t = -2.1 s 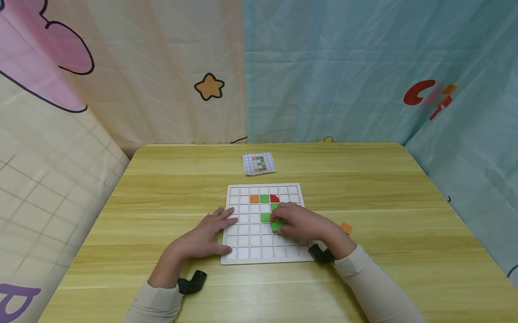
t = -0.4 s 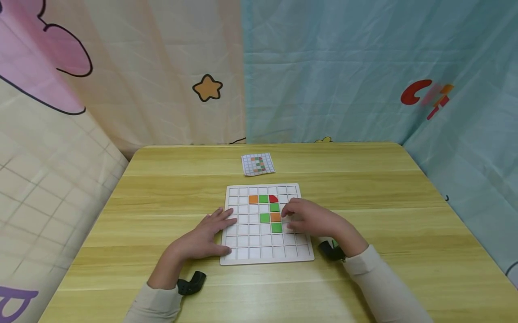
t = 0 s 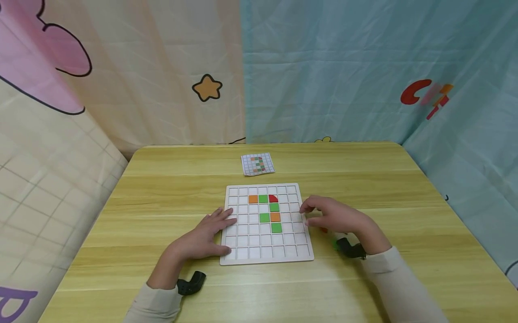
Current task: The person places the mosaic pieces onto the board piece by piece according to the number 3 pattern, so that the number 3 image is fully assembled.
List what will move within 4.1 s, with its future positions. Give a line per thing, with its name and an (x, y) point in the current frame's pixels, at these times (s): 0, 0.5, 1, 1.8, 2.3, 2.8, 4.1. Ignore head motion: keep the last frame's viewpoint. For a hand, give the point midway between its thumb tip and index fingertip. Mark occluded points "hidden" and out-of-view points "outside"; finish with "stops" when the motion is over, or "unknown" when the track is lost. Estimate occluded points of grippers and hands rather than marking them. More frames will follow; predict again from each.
right hand: (302, 220) (321, 223) (323, 227) (322, 228) stops

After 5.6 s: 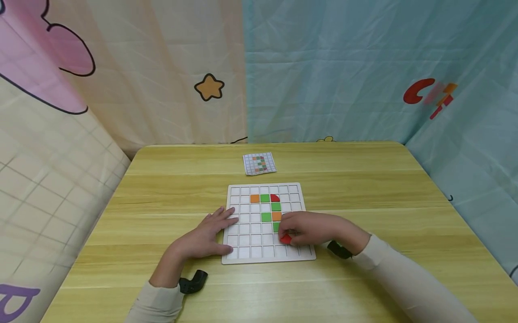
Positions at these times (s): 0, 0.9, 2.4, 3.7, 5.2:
right hand: (285, 243) (277, 244) (299, 232) (345, 241) (339, 247)

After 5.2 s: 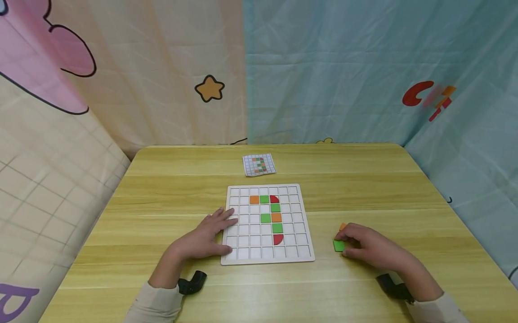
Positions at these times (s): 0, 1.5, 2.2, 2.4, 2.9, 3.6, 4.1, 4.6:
green square tile: (339, 245) (325, 238) (308, 231) (303, 230) (288, 234) (276, 238) (271, 239) (268, 241)
right hand: (337, 249) (323, 242) (305, 235) (300, 234) (286, 237) (273, 242) (267, 242) (264, 244)

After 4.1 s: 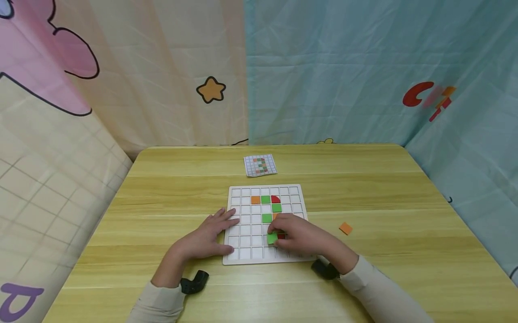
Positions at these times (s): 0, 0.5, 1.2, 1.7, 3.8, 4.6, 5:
right hand: (269, 242) (266, 243) (265, 243) (270, 239) (343, 230) stops

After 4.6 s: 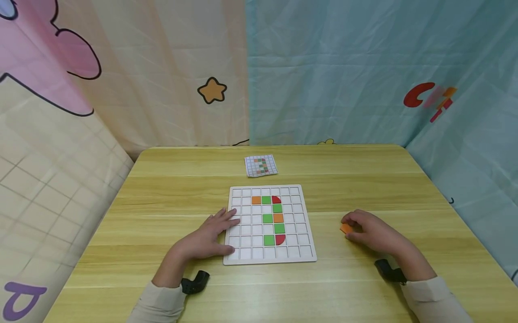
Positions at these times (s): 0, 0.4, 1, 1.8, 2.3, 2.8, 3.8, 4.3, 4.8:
orange square tile: (346, 229) (346, 229) (345, 229) (331, 223) (316, 224) (304, 225) (287, 226) (280, 218) (269, 220)
right hand: (343, 231) (343, 231) (343, 230) (330, 226) (315, 227) (300, 229) (284, 228) (278, 221) (266, 224)

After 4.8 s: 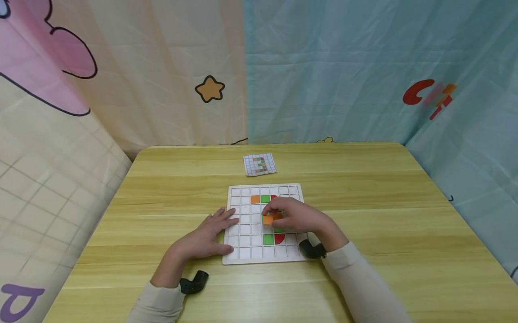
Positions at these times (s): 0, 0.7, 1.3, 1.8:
orange square tile: (268, 220) (257, 232) (256, 239) (256, 239)
right hand: (265, 223) (254, 234) (254, 242) (253, 243)

